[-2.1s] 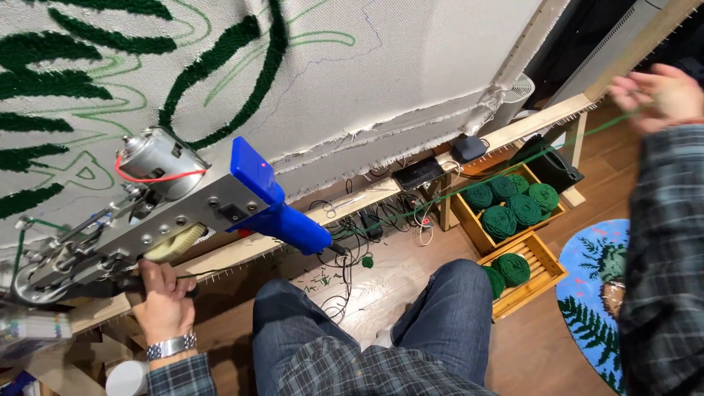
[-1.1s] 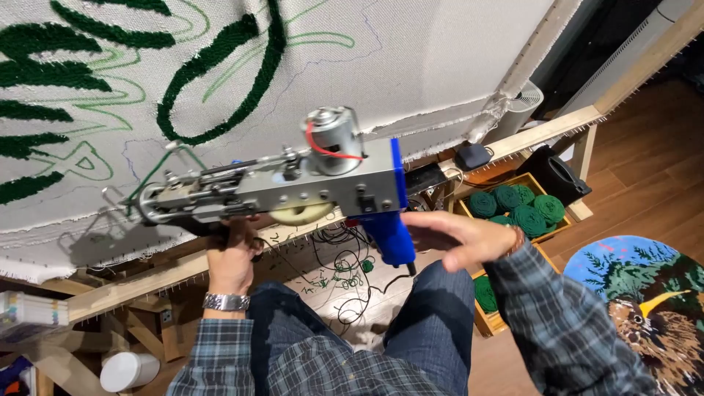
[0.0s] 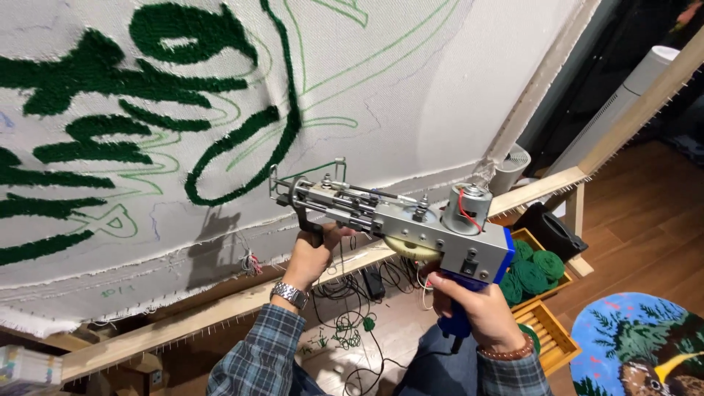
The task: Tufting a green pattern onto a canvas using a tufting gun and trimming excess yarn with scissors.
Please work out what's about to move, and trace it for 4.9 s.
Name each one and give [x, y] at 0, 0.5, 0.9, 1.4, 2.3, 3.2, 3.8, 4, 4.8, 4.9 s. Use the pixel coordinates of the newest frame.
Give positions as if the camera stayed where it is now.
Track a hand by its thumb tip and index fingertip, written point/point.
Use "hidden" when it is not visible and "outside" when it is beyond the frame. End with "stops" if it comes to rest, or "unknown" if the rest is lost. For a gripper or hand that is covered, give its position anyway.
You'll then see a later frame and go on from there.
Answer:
silver and blue tufting gun: [418, 229] [423, 218] [419, 194] [413, 187] [368, 165] [358, 155] [396, 166] [420, 184] [415, 184] [414, 182]
green yarn strand: [341, 262] [339, 249] [343, 225] [337, 224] [329, 208] [325, 205] [341, 207] [345, 223] [345, 231] [345, 232]
left hand: [338, 234]/[346, 229] [345, 219]/[349, 210] [326, 187]/[336, 176] [321, 181]/[332, 173] [300, 158]/[312, 157] [294, 141]/[307, 140] [321, 173]/[323, 142] [352, 173]/[353, 173] [353, 188]/[359, 185] [353, 187]/[359, 184]
right hand: [431, 280]/[439, 294] [431, 271]/[436, 282] [422, 250]/[427, 260] [413, 242]/[418, 245] [364, 222]/[385, 208] [353, 214]/[372, 205] [390, 228]/[397, 225] [417, 242]/[427, 252] [416, 247]/[425, 257] [415, 244]/[426, 258]

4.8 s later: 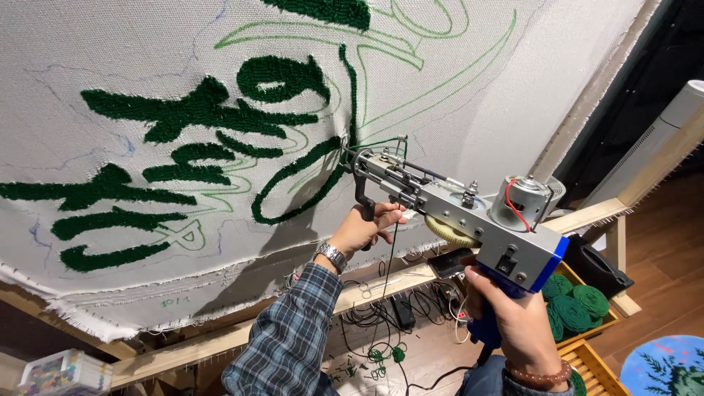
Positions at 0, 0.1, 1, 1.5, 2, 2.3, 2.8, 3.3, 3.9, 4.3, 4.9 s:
silver and blue tufting gun: [462, 211] [462, 210] [423, 194] [415, 189] [415, 181] [425, 184] [481, 211] [467, 210] [449, 203] [418, 194] [418, 186]
green yarn strand: [391, 255] [390, 256] [372, 241] [373, 232] [369, 230] [373, 231] [383, 245] [393, 251] [382, 247] [374, 237] [376, 227]
left hand: [400, 214]/[404, 211] [400, 213]/[403, 210] [382, 191]/[381, 195] [378, 186]/[375, 186] [377, 175]/[375, 173] [382, 178]/[379, 175] [409, 194]/[418, 201] [407, 213]/[409, 208] [398, 205]/[396, 199] [385, 190]/[383, 192] [379, 179]/[380, 182]
right hand: [467, 271]/[476, 282] [466, 269]/[477, 283] [424, 248]/[430, 244] [413, 243]/[422, 240] [415, 234]/[422, 232] [424, 236]/[429, 238] [485, 267]/[492, 276] [473, 270]/[478, 276] [454, 256]/[463, 261] [421, 249]/[424, 249] [416, 239]/[422, 244]

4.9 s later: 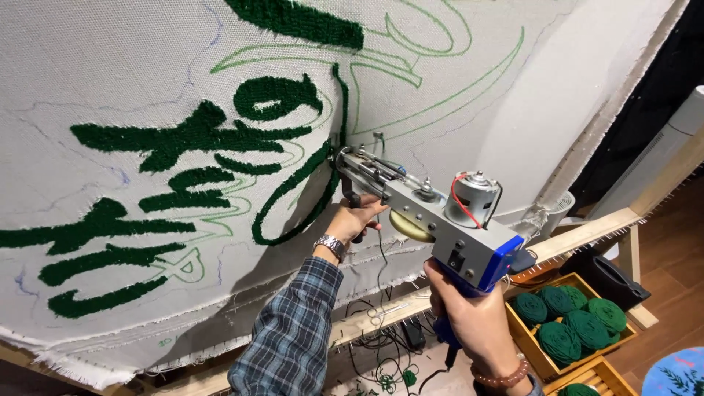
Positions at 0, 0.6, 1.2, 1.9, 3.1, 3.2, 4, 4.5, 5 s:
silver and blue tufting gun: [427, 212] [449, 221] [505, 240] [504, 249] [546, 265] [543, 267] [533, 271] [524, 279] [523, 295]
green yarn strand: [383, 255] [384, 261] [402, 286] [398, 299] [356, 264] [354, 272] [344, 263] [330, 266] [331, 274]
left hand: [385, 204]/[385, 206] [402, 218]/[378, 222] [426, 235]/[430, 238] [416, 260]/[418, 257] [353, 195]/[353, 202] [360, 207]/[360, 209] [330, 176]/[335, 137] [298, 157]/[325, 136] [293, 164]/[324, 136]
right hand: [428, 274]/[434, 278] [453, 281]/[458, 282] [516, 312]/[515, 313] [518, 317]/[520, 322] [577, 333]/[577, 320] [575, 334]/[568, 320] [562, 336]/[566, 330] [556, 345]/[561, 340] [569, 363]/[541, 352]

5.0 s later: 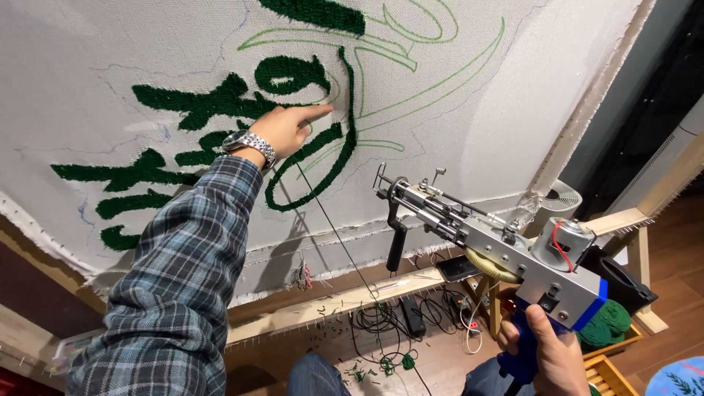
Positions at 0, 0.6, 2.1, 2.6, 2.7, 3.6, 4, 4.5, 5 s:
silver and blue tufting gun: [497, 249] [490, 266] [356, 319] [324, 321] [318, 317] [296, 301] [294, 305] [301, 306] [301, 306]
green yarn strand: [332, 225] [317, 266] [337, 345] hidden hidden hidden hidden hidden hidden
left hand: [305, 128]/[332, 107] [319, 210]/[327, 192] [304, 375]/[303, 388] [278, 358]/[277, 375] [273, 353]/[274, 369] [258, 338]/[259, 349] [258, 343]/[256, 353] [230, 337]/[229, 345] [293, 327]/[295, 325]
right hand: [530, 302]/[511, 299] [526, 315]/[498, 315] [382, 353]/[384, 342] [346, 351]/[354, 346] [339, 347]/[349, 344] [324, 300]/[341, 306] [321, 308]/[339, 310] [336, 311]/[350, 313] [349, 328]/[355, 335]

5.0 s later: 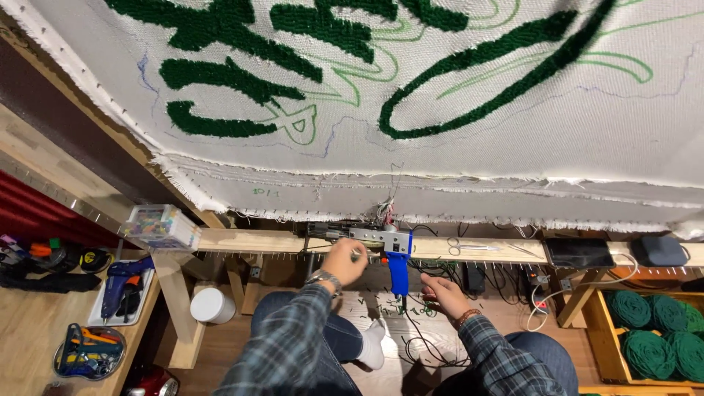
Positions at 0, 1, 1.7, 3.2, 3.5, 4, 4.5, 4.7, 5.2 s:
metal tweezers: [526, 251] [523, 249] [521, 240] [589, 16] [590, 9] [605, 12] [603, 0] outside outside
left hand: [360, 257]/[362, 255] [358, 317]/[346, 309] [490, 201]/[501, 190] outside outside outside outside stops
right hand: [419, 276]/[421, 283] [532, 261]/[527, 255] [519, 249]/[511, 237] [562, 16]/outside [564, 15]/outside [578, 17]/outside [577, 6]/outside [571, 4]/outside [593, 4]/outside

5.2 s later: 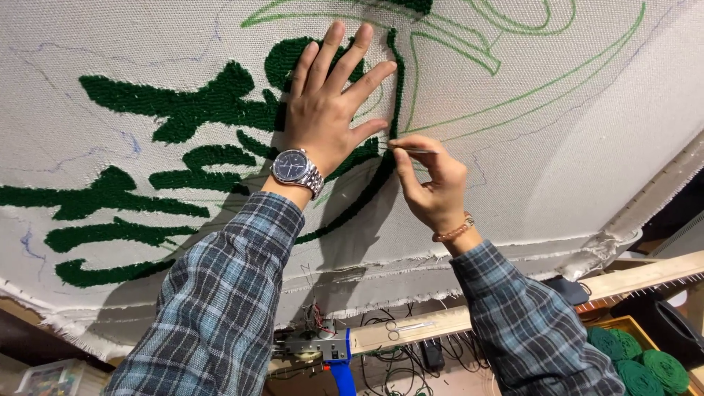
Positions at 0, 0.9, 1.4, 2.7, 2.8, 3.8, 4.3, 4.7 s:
metal tweezers: [412, 150] [409, 148] [395, 146] [405, 152] [398, 149] [400, 145] stops

